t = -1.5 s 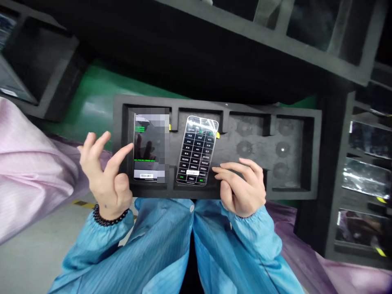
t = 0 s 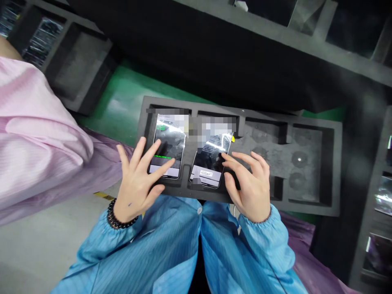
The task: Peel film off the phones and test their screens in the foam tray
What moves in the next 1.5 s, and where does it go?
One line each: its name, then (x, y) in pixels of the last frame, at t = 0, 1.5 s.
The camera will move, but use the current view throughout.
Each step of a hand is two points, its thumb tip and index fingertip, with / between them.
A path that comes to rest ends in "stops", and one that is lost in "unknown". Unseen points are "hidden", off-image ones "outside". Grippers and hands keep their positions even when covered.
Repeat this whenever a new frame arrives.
left hand: (160, 184)/(172, 157) (170, 170)/(178, 142)

